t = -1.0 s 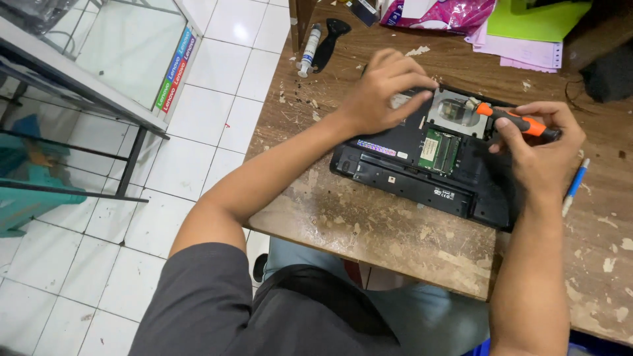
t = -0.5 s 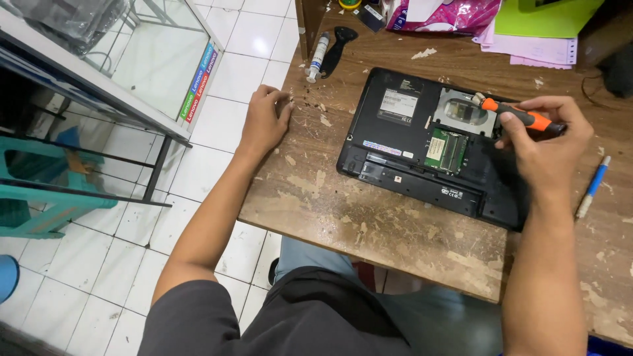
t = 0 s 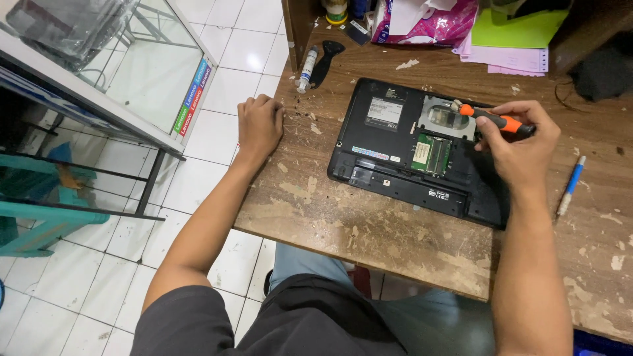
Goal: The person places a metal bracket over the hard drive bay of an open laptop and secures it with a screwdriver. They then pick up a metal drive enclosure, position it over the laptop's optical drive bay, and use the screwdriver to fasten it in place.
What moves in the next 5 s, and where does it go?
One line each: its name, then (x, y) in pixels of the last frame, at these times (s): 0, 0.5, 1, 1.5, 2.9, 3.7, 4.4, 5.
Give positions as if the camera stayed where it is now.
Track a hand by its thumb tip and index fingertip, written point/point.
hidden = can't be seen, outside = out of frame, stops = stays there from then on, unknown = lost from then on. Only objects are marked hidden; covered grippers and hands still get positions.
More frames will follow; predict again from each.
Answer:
orange and black screwdriver: (493, 119) (489, 122) (494, 118) (486, 117) (471, 123) (524, 128) (505, 157) (531, 153)
left hand: (284, 109)/(283, 112) (384, 73)/(381, 80) (439, 89)/(432, 92) (442, 100)/(442, 96) (439, 103)/(436, 85) (446, 128)/(449, 114) (450, 125)/(453, 115) (448, 123)/(452, 115)
right hand: (476, 117)/(496, 116) (480, 121)/(497, 120) (487, 117)/(502, 115) (480, 119)/(494, 116) (456, 125)/(464, 115) (507, 132)/(540, 123) (537, 153)/(492, 158) (513, 158)/(549, 152)

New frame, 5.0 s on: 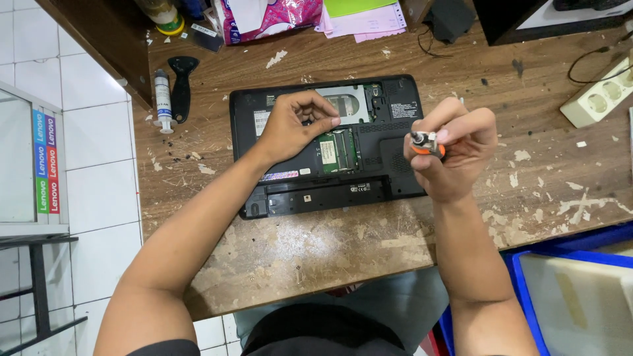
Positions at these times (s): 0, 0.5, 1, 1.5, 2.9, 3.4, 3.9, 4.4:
orange and black screwdriver: (428, 145) (408, 142) (391, 143) (383, 142) (375, 140) (381, 133) (409, 142) (376, 137)
left hand: (341, 121)/(340, 111) (338, 119)/(338, 110) (347, 166)/(356, 169) (345, 164)/(366, 159) (342, 158)/(370, 150) (344, 158)/(352, 141) (333, 134)/(331, 132) (329, 132)/(328, 133)
right hand: (415, 158)/(443, 138) (394, 133)/(425, 148) (386, 147)/(393, 154) (380, 143)/(389, 151) (368, 155)/(369, 128) (375, 148)/(383, 127) (403, 153)/(438, 123) (370, 139)/(391, 98)

